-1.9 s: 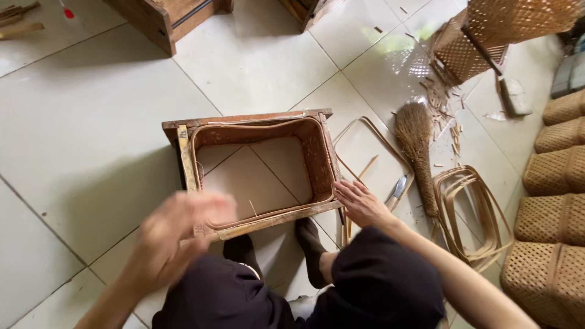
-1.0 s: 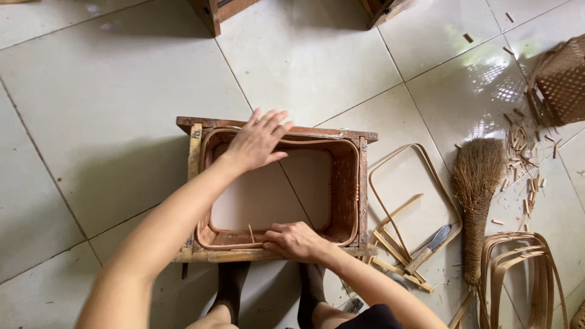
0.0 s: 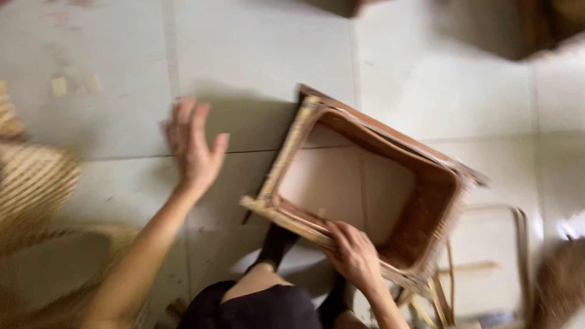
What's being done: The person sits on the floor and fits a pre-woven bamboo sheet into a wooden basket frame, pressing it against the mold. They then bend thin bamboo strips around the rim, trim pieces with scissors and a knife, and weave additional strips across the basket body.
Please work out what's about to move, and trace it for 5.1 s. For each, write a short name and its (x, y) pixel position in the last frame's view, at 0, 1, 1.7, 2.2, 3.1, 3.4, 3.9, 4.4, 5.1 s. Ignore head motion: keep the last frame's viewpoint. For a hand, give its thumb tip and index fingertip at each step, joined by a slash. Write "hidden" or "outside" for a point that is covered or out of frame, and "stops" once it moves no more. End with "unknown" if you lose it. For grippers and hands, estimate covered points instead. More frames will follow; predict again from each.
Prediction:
woven bamboo sheet loop: (32, 196) (42, 65) (476, 211) (418, 232) (434, 237) (433, 165) (409, 223) (425, 232) (394, 211)
left hand: (224, 138)/(203, 107) (204, 102)/(195, 105) (334, 210)/(404, 199) (404, 192)/(432, 183) (427, 195)/(433, 197) (270, 129)/(256, 69) (293, 165)/(311, 138) (350, 198)/(351, 166) (352, 176)/(326, 159)
right hand: (326, 251)/(331, 223) (375, 257)/(377, 235) (490, 194)/(490, 180) (436, 223)/(425, 226) (436, 235)/(431, 224) (450, 204)/(437, 190) (411, 237)/(411, 216) (433, 238)/(420, 226) (388, 215)/(385, 219)

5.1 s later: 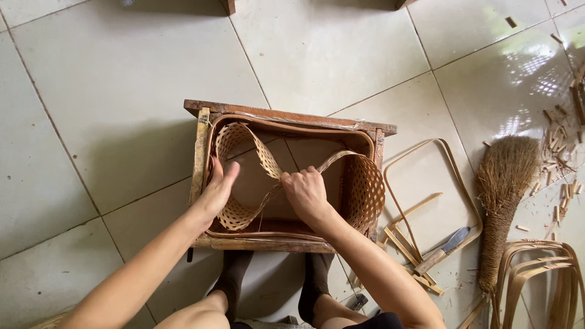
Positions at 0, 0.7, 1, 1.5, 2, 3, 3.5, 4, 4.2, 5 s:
left hand: (236, 168)/(214, 160) (277, 184)/(279, 181) (280, 189)/(281, 185) (288, 183)/(286, 185) (258, 157)/(259, 144) (211, 145)/(201, 127) (223, 145)/(201, 124) (216, 251)/(213, 225) (267, 240)/(260, 216) (291, 231)/(300, 217)
right hand: (295, 182)/(294, 187) (297, 188)/(287, 168) (386, 208)/(399, 183) (359, 209)/(358, 185) (348, 196)/(356, 192) (286, 127)/(282, 121) (293, 133)/(289, 123) (348, 178)/(346, 169) (328, 212)/(324, 201) (316, 225)/(318, 215)

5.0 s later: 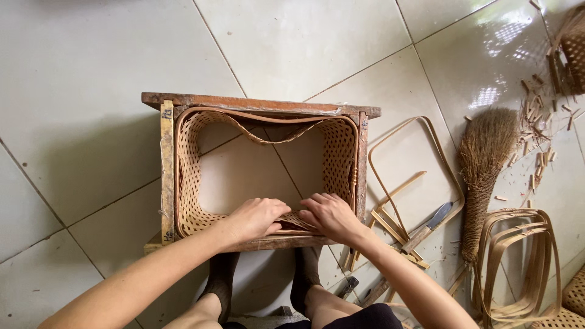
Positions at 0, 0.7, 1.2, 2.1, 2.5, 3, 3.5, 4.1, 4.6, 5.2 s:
woven bamboo sheet loop: (265, 174) (265, 176) (270, 174) (272, 175) (267, 177) (269, 177) (268, 183) (256, 193) (257, 201) (257, 201)
bent bamboo rim strip: (416, 174) (416, 174) (416, 174) (416, 174) (416, 174) (416, 174) (416, 174) (416, 174) (416, 174) (494, 209)
left hand: (278, 226)/(287, 210) (293, 195)/(297, 162) (286, 134)/(280, 98) (289, 135)/(286, 99) (285, 134)/(282, 104) (287, 130)/(283, 100) (278, 125)/(281, 108) (269, 141)/(272, 116) (275, 159)/(281, 121) (318, 209)/(328, 193)
right hand: (304, 217)/(305, 206) (336, 241)/(338, 225) (259, 148)/(258, 142) (293, 127)/(292, 117) (289, 122)/(288, 119) (246, 151)/(243, 145) (242, 145)/(237, 148) (235, 240)/(229, 228) (358, 178)/(375, 163) (510, 232)/(522, 225)

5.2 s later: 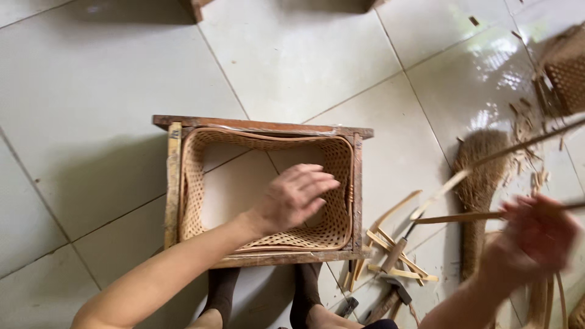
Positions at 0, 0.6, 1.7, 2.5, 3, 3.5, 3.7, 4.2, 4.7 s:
woven bamboo sheet loop: (267, 190) (267, 190) (267, 190) (267, 190) (284, 190) (303, 172) (316, 170) stops
bent bamboo rim strip: (503, 183) (334, 159) (267, 203) (265, 198) (280, 187) (287, 177) (290, 177) (285, 183) (288, 183)
left hand: (328, 199)/(338, 181) (316, 236)/(327, 225) (276, 245)/(277, 239) (334, 215)/(334, 193) (269, 161)/(274, 147) (284, 146)/(287, 140) (285, 150)/(287, 151) (287, 147)/(284, 153) (252, 207)/(252, 197)
right hand: (519, 211)/(530, 204) (459, 174)/(465, 141) (320, 142)/(329, 135) (349, 159)/(337, 150) (357, 188)/(346, 159) (356, 178)/(350, 153) (353, 180)/(348, 156) (340, 191)/(333, 172) (295, 218)/(299, 221)

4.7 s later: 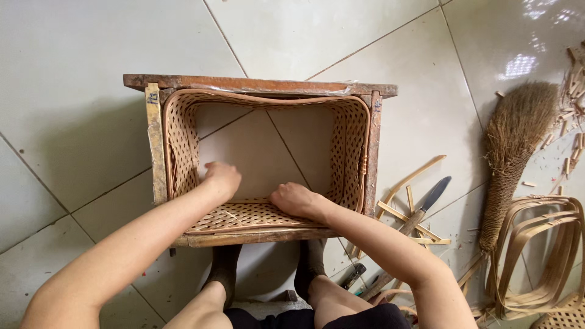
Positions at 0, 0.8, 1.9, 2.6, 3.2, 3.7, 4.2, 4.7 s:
woven bamboo sheet loop: (265, 163) (265, 163) (263, 141) (251, 121) (206, 158) (217, 141) stops
bent bamboo rim strip: (265, 155) (266, 150) (219, 152) stops
bent bamboo rim strip: hidden hidden hidden hidden hidden hidden (536, 273) (518, 269)
left hand: (219, 187)/(220, 173) (216, 191)/(214, 187) (256, 80)/(267, 69) (243, 202)/(246, 191) (198, 231)/(201, 222) (212, 245)/(212, 225) (200, 239)/(200, 217) (191, 235)/(195, 215)
right hand: (271, 201)/(276, 204) (271, 178)/(270, 173) (300, 87)/(298, 66) (262, 202)/(260, 192) (229, 242)/(221, 231) (471, 225)/(467, 214) (476, 290)/(484, 277) (447, 268)/(455, 262)

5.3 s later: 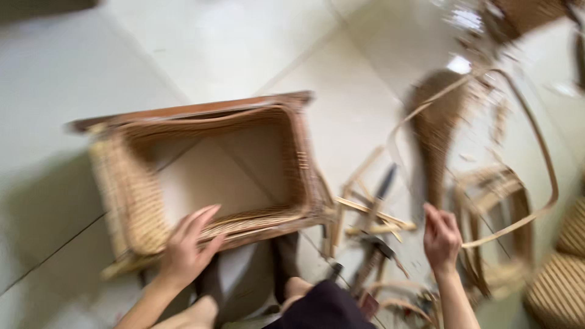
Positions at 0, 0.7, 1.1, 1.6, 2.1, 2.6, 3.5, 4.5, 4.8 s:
bent bamboo rim strip: (475, 155) (253, 115) (255, 131) (258, 134) (255, 136) (249, 133) (243, 141) stops
green-handled scissors: hidden hidden hidden hidden hidden hidden (344, 308) (343, 291) (259, 250)
thin bamboo sliver: hidden hidden (133, 198) (124, 218) (156, 213) (135, 229) (98, 258) (60, 227) (71, 224)
left hand: (221, 233)/(212, 206) (134, 190)/(111, 185) (121, 175)/(123, 178) (89, 190)/(92, 192) (69, 177)/(70, 178) (195, 239)/(200, 223) (163, 252)/(165, 248) (177, 235)/(173, 231) (185, 232)/(179, 229)
right hand: (429, 217)/(427, 206) (282, 198)/(264, 187) (281, 205)/(267, 194) (280, 205)/(266, 194) (282, 204)/(269, 192) (324, 187)/(327, 168) (346, 307)/(346, 300) (330, 283)/(335, 273) (262, 257)/(272, 233)

